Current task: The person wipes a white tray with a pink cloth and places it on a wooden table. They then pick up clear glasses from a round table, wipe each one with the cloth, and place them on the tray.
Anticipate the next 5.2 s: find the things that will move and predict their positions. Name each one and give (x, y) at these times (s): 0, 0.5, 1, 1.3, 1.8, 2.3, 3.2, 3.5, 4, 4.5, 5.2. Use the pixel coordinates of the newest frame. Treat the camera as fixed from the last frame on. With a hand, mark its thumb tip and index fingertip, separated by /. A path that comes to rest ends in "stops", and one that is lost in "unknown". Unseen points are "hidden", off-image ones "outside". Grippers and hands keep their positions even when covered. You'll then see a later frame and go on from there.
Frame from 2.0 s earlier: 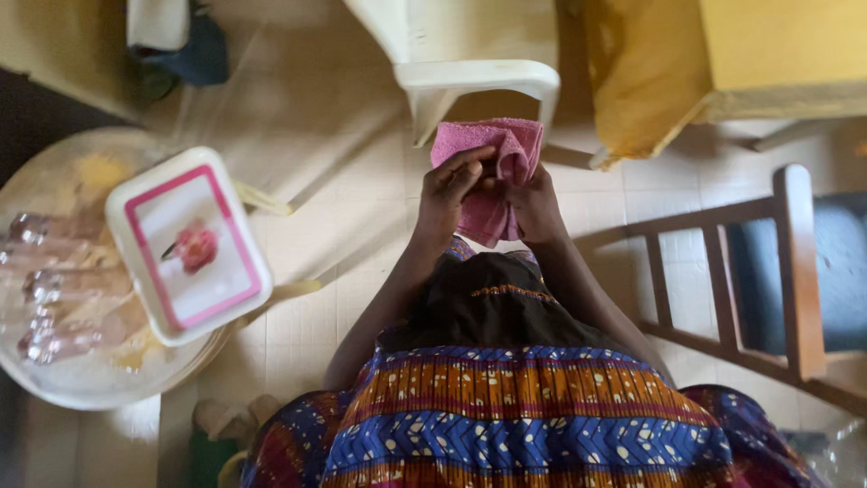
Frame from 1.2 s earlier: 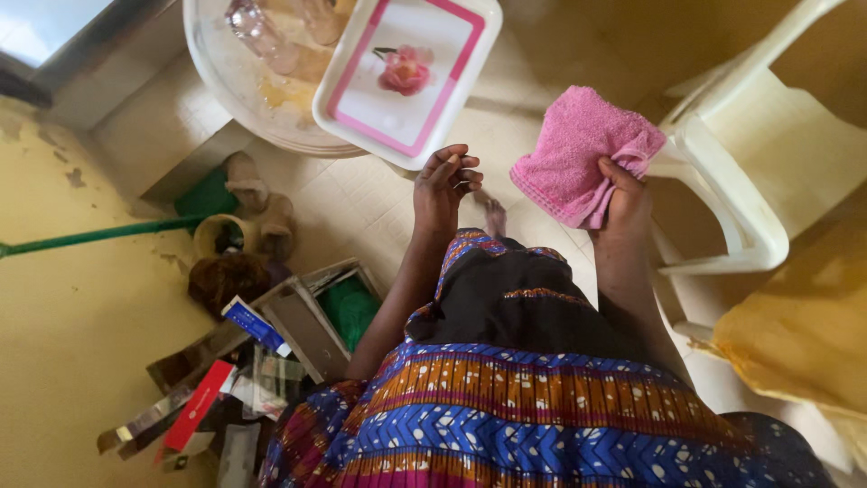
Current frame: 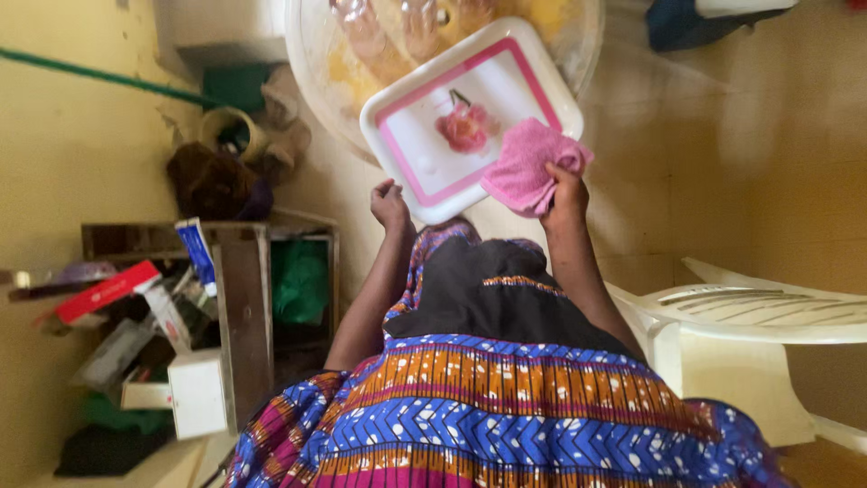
pink cloth: (531, 165) (513, 163) (492, 172) (493, 171) (456, 150) (540, 90) (575, 160) (441, 225) (457, 175) (560, 136) (443, 189)
white tray with pink flower: (470, 121) (471, 118) (471, 122) (469, 126) (488, 138) (537, 152) (525, 125) (526, 91) (520, 105) (507, 103) (517, 105)
left hand: (397, 183)/(390, 176) (409, 191)/(407, 188) (420, 203)/(417, 184) (420, 200)/(420, 178) (412, 200)/(421, 182) (426, 200)/(441, 183) (416, 203)/(435, 177) (431, 154)/(434, 146) (420, 161)/(430, 142) (410, 154)/(423, 137) (389, 133)/(414, 136)
right hand: (549, 166)/(558, 149) (531, 158)/(537, 142) (502, 167)/(506, 154) (505, 165)/(508, 151) (453, 169)/(462, 149) (508, 142)/(511, 95) (548, 195)/(575, 159) (445, 248)/(438, 229) (440, 219)/(426, 192) (579, 135)/(572, 109) (426, 251)/(422, 222)

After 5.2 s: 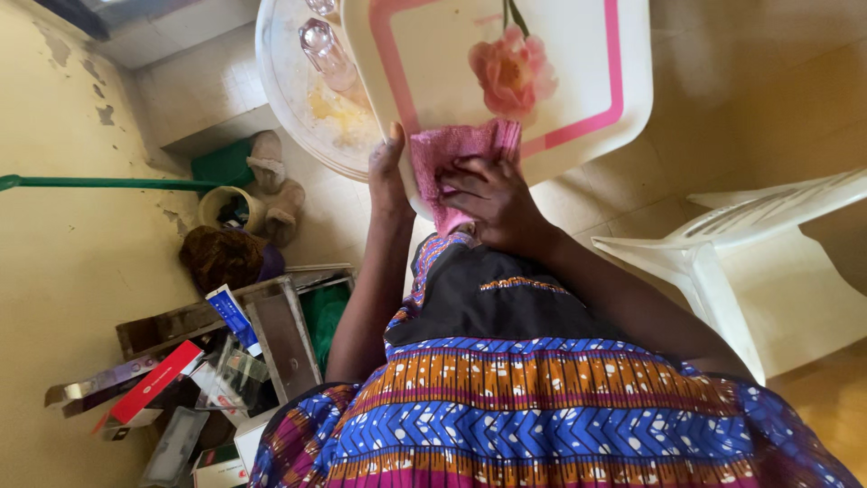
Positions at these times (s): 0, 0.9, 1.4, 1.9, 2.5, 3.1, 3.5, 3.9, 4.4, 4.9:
pink cloth: (458, 160) (677, 161) (719, 50) (708, 54) (620, 72) (579, 74) (482, 136) (507, 84) (475, 140) (495, 143)
white tray with pink flower: (499, 70) (525, 118) (529, 100) (502, 111) (525, 117) (538, 118) (526, 114) (525, 124) (511, 105) (522, 104)
left hand: (393, 129)/(415, 128) (416, 82)/(404, 66) (374, 126)/(395, 137) (374, 145)/(384, 170) (411, 138)/(420, 167) (431, 135)/(442, 158) (420, 137)/(435, 147) (434, 133)/(447, 144) (421, 116)/(434, 130) (444, 112)/(458, 120)
right hand: (459, 224)/(447, 196) (600, 192)/(636, 129) (668, 72)/(683, 19) (688, 65)/(725, 45) (567, 116)/(563, 70) (535, 112)/(544, 69) (461, 202)/(464, 173) (460, 138)/(470, 106) (441, 197)/(433, 183) (521, 140)/(514, 126)

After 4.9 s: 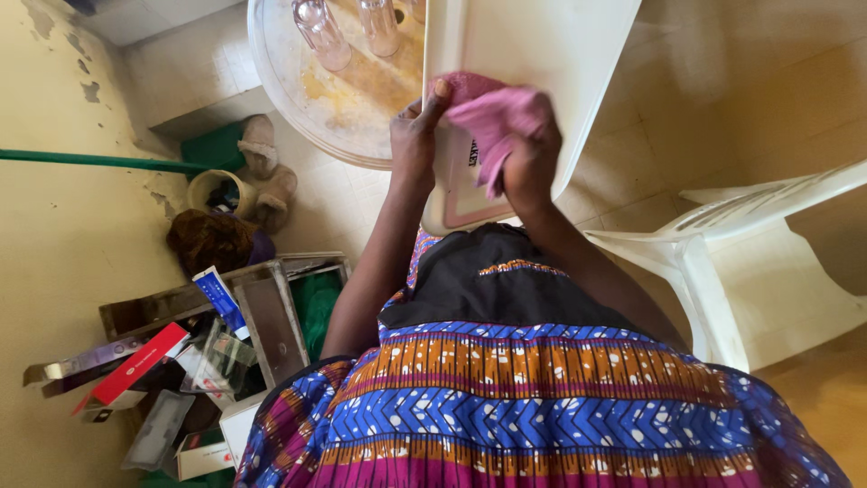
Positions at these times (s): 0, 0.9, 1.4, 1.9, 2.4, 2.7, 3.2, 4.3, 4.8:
pink cloth: (490, 122) (525, 138) (494, 180) (488, 139) (534, 141) (529, 106) (520, 169) (535, 227) (580, 189)
white tray with pink flower: (519, 84) (492, 71) (450, 83) (413, 95) (394, 102) (395, 105) (383, 99) (462, 166) (408, 181)
left hand: (439, 89)/(453, 99) (406, 57)/(425, 66) (360, 87)/(382, 87) (320, 114)/(343, 108) (302, 116)/(326, 111) (310, 126)/(331, 125) (295, 129)/(320, 117) (402, 194)/(368, 190) (405, 261)/(364, 229)
right hand: (517, 120)/(510, 105) (528, 135)/(522, 129) (498, 180)/(500, 177) (445, 172)/(446, 149) (553, 125)/(543, 127) (537, 82)/(547, 74) (525, 147)/(532, 150) (614, 145)/(578, 141) (559, 194)/(542, 182)

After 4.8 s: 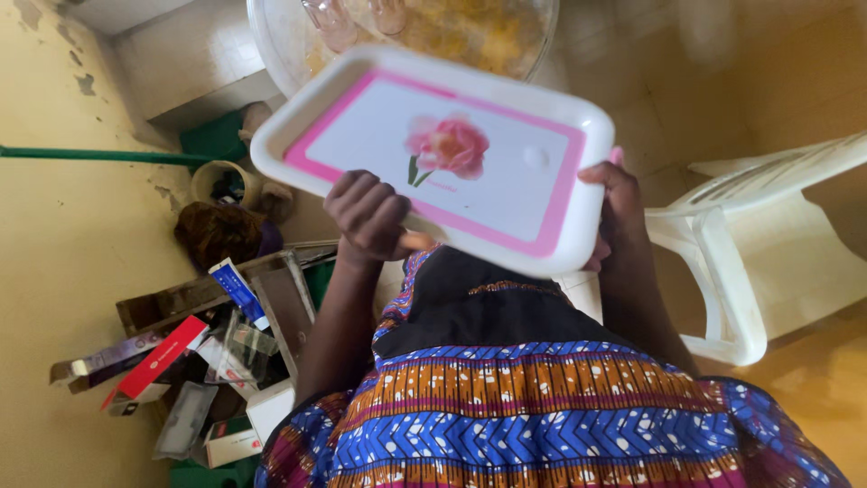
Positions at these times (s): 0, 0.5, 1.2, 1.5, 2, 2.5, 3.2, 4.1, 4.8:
pink cloth: (614, 160) (656, 148) (531, 247) (539, 263) (570, 268) (619, 324) (674, 429) outside (683, 477)
white tray with pink flower: (436, 160) (471, 125) (509, 93) (560, 114) (608, 130) (730, 213) (811, 363) outside outside
left hand: (443, 242)/(395, 212) (287, 108)/(290, 78) (369, 165)/(366, 140) (400, 157)/(402, 129) (457, 160)/(463, 137) (614, 228)/(629, 227) (693, 341)/(707, 336) (746, 444)/(757, 425) (763, 425)/(765, 426)
right hand: (591, 166)/(571, 155) (632, 158)/(615, 143) (606, 220)/(597, 212) (591, 257)/(588, 241) (619, 249)/(603, 229) (669, 321)/(657, 301) (726, 445)/(696, 423) outside outside/(690, 474)

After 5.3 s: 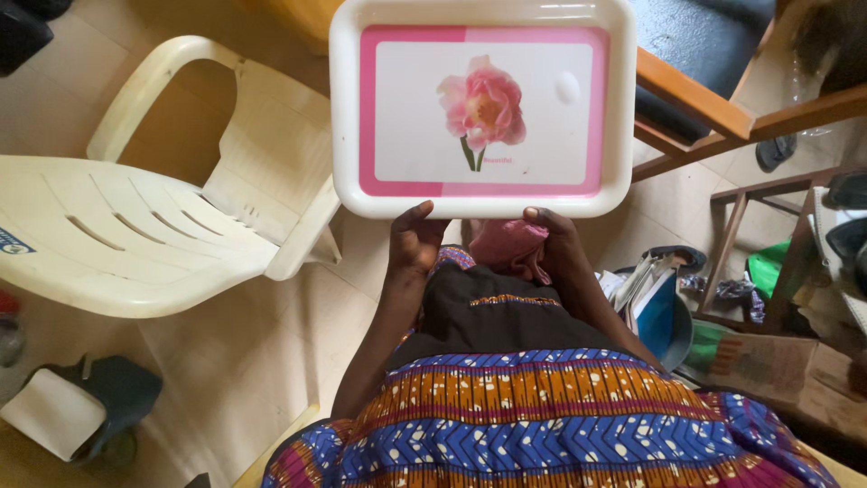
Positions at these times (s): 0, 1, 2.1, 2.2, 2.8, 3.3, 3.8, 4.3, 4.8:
pink cloth: (509, 247) (546, 125) (513, 12) (513, 6) outside outside outside outside outside
white tray with pink flower: (482, 108) outside outside outside outside outside outside outside outside
left hand: (426, 204)/(430, 190) (463, 86)/(463, 68) outside outside outside outside outside outside outside
right hand: (536, 212)/(506, 228) (570, 85)/(540, 106) outside outside outside outside outside outside outside

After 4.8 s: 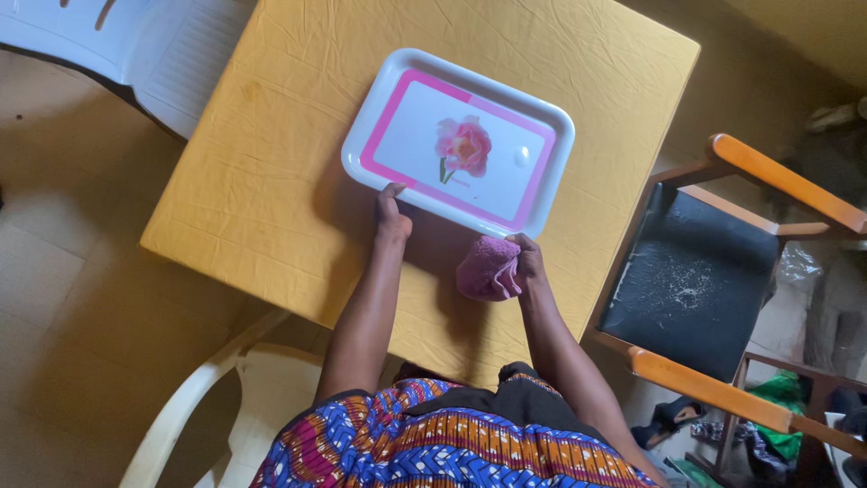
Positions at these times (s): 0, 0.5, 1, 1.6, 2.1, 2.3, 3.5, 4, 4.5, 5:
pink cloth: (489, 268) (481, 259) (477, 253) (479, 262) (482, 262) (481, 261) (491, 284) (561, 355) (551, 422) outside
white tray with pink flower: (458, 145) (447, 136) (442, 122) (445, 127) (445, 127) (447, 127) (456, 145) stops
left hand: (402, 183)/(403, 175) (395, 171)/(394, 163) (388, 166)/(385, 160) (391, 170)/(392, 179) (391, 172)/(392, 179) (393, 171)/(393, 177) (425, 222)/(426, 221) (496, 348)/(523, 332) (459, 484)/(490, 441) outside
right hand: (509, 235)/(499, 232) (498, 223)/(492, 225) (494, 212)/(486, 213) (488, 215)/(484, 220) (489, 216)/(486, 221) (489, 214)/(486, 218) (500, 234)/(500, 247) (580, 301)/(565, 310) (549, 358)/(539, 376) outside

